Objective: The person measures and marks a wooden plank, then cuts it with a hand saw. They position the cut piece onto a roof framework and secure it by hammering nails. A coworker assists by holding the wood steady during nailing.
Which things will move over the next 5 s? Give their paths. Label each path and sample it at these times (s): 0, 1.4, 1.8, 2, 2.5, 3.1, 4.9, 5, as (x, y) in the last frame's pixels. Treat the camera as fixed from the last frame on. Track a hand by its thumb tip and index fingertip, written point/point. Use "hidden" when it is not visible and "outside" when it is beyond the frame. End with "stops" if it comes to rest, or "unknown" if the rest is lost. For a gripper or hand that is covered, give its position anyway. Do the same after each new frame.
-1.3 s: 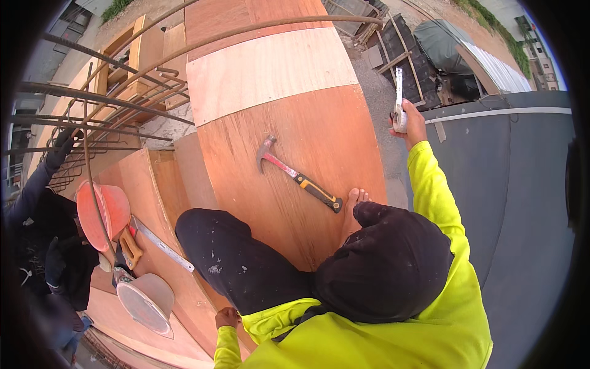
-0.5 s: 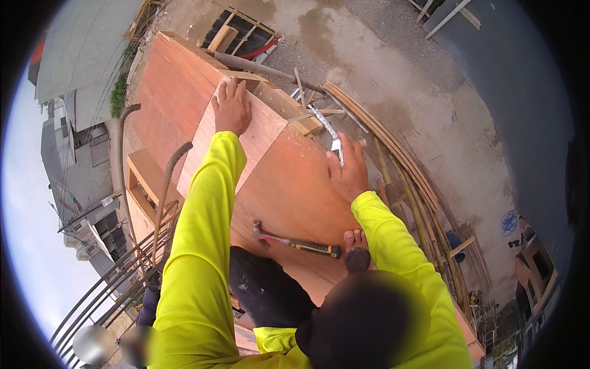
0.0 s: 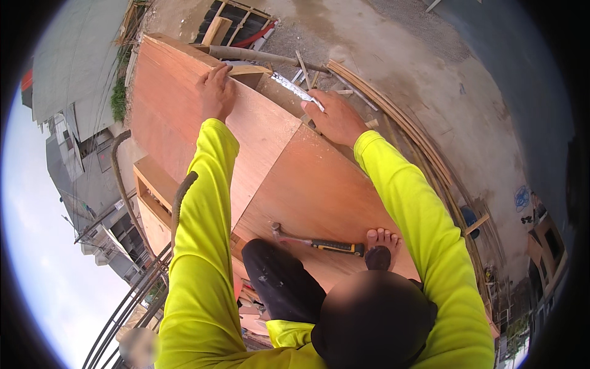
silver tape measure: (316, 105) (342, 146) (346, 148) (344, 147) (342, 146) (342, 148) (245, 310) (228, 320)
left hand: (227, 81)/(230, 68) (229, 70)/(236, 69) (224, 69)/(234, 67) (227, 69)/(235, 70) (233, 74)/(236, 76) (233, 80)/(235, 81) (257, 318)/(248, 320) (275, 321)/(269, 322)
right hand: (308, 111)/(313, 100) (340, 141)/(340, 147) (339, 131)/(335, 141) (337, 132)/(334, 142) (336, 130)/(340, 146) (336, 132)/(337, 149) (253, 336)/(244, 285) (234, 336)/(228, 290)

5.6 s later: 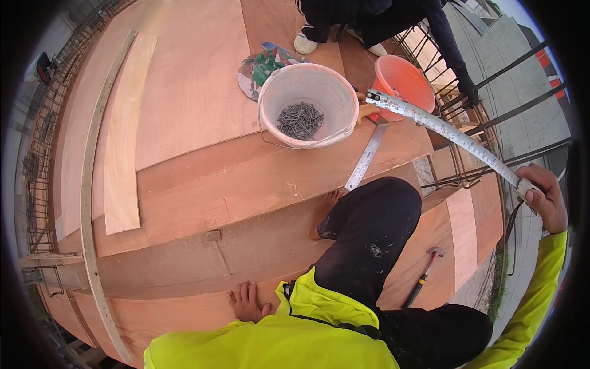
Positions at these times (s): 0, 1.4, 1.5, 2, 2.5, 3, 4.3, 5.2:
silver tape measure: (527, 189) (423, 171) (414, 169) (180, 190) (125, 216) (231, 158) (253, 180) (203, 193)
long wooden plank: (88, 184) (88, 184) (88, 184) (88, 184) (88, 184) (90, 150) (100, 155) (101, 223)
left hand: (269, 305)/(252, 284) (224, 294)/(202, 295) (215, 299)/(191, 301) (198, 328)/(187, 339) (215, 336)/(200, 345) (120, 316)/(102, 317) (154, 304)/(144, 307) (156, 296)/(156, 300)
right hand: (522, 199)/(515, 186) (426, 178)/(407, 160) (411, 175)/(389, 157) (170, 201)/(166, 190) (132, 224)/(122, 216) (224, 157)/(227, 141) (239, 179)/(245, 154) (200, 205)/(199, 177)

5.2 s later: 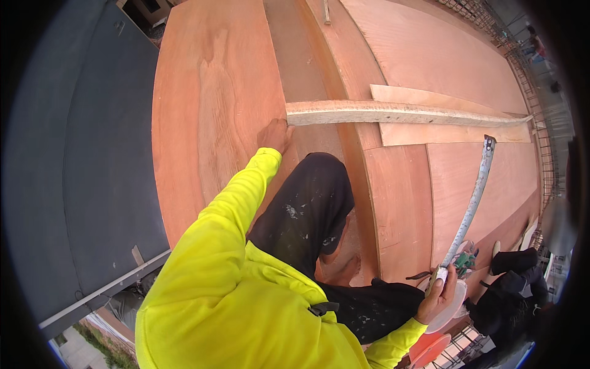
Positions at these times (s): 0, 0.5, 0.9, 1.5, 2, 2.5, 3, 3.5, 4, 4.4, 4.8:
silver tape measure: (440, 277) (414, 275) (416, 179) (395, 116) (390, 112) (377, 108) (332, 107) (320, 82) (314, 80) (331, 109) (348, 121)
left hand: (292, 128)/(283, 123) (312, 151)/(308, 153) (280, 111)/(285, 113) (281, 112)/(282, 113) (278, 110)/(275, 101) (343, 103)/(341, 101) (320, 81)/(315, 80) (313, 60)/(307, 55) (306, 59)/(300, 56) (318, 80)/(314, 75) (333, 92)/(329, 88)
right hand: (439, 282)/(445, 267) (418, 271)/(423, 259) (407, 184)/(409, 171) (391, 122)/(386, 110) (390, 115)/(382, 104) (376, 116)/(372, 104) (456, 238)/(468, 229) (412, 336)/(417, 335) (409, 327)/(417, 327) (413, 329)/(410, 323) (401, 338)/(397, 338)

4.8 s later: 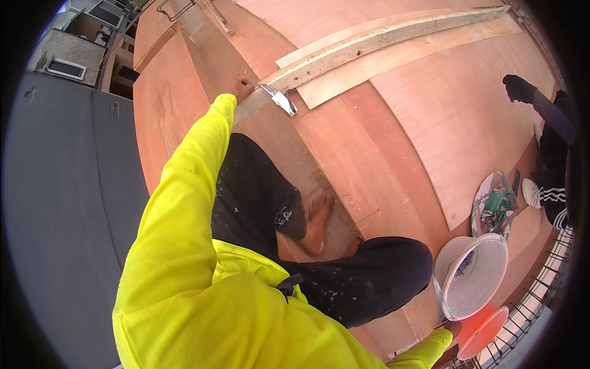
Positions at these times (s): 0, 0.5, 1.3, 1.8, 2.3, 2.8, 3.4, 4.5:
silver tape measure: (284, 103) (292, 105) (282, 106) (286, 100) (297, 82) (289, 70) (287, 65) (299, 59)
orange carpenter pencil: hidden (462, 347) (291, 98) (289, 92) (287, 64) (286, 66) (278, 72) (277, 78)
left hand: (252, 87)/(249, 86) (258, 86)/(258, 85) (262, 89)/(264, 87) (263, 87)/(263, 86) (261, 87)/(261, 87) (255, 90)/(258, 90) stops
right hand: (456, 318)/(452, 318) (462, 341)/(467, 334) (271, 103)/(276, 91) (281, 99)/(282, 87) (280, 75)/(282, 69) (287, 72)/(282, 69) (266, 78)/(266, 76) (267, 87)/(269, 85)

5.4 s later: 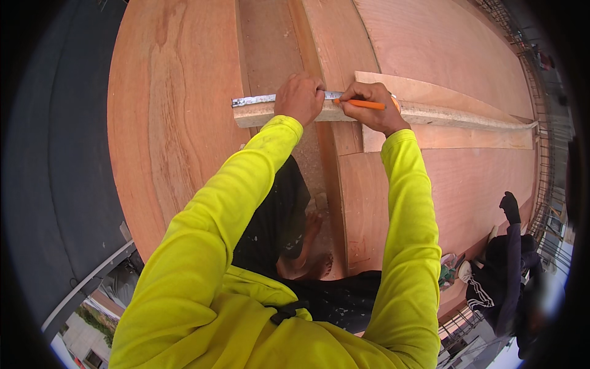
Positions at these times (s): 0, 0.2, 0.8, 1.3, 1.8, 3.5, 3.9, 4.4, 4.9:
silver tape measure: (392, 102) (392, 102) (378, 112) (418, 199) (423, 239) stops
orange carpenter pencil: (360, 103) (360, 103) (381, 114) (416, 200) hidden (425, 264) stops
hand saw with wooden handle: hidden hidden hidden (458, 261) (458, 261) (458, 261) (412, 324) (437, 324) (446, 362)
left hand: (320, 92)/(318, 90) (320, 92)/(318, 90) (322, 93)/(321, 89) (358, 216)/(375, 210) (245, 149)/(253, 137) (201, 107)/(201, 82) (221, 102)/(220, 71) (256, 86)/(262, 59) (286, 110)/(284, 82)
right hand: (343, 106)/(345, 104) (343, 106)/(344, 104) (360, 116)/(376, 95) (398, 193)/(417, 189) (424, 232)/(435, 236) (397, 309)/(405, 309) (404, 327)/(406, 324) (426, 351)/(426, 350) outside

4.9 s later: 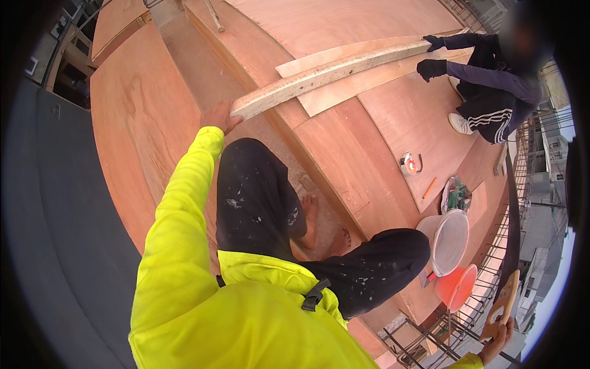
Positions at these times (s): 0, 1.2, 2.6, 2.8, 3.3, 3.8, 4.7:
hand saw with wooden handle: (510, 254) (277, 132) (282, 138) (287, 140) (284, 146) (285, 150) (283, 144)
left hand: (240, 120)/(231, 102) (246, 105)/(240, 117) (250, 105)/(240, 119) (252, 106)/(241, 119) (252, 109)/(242, 117) (250, 107)/(239, 121) (246, 129)/(239, 115)
right hand: (504, 311)/(504, 305) (308, 203)/(314, 178) (311, 201)/(315, 189) (310, 195)/(315, 183) (307, 212)/(312, 202) (312, 212)/(317, 203) (303, 194)/(307, 188)

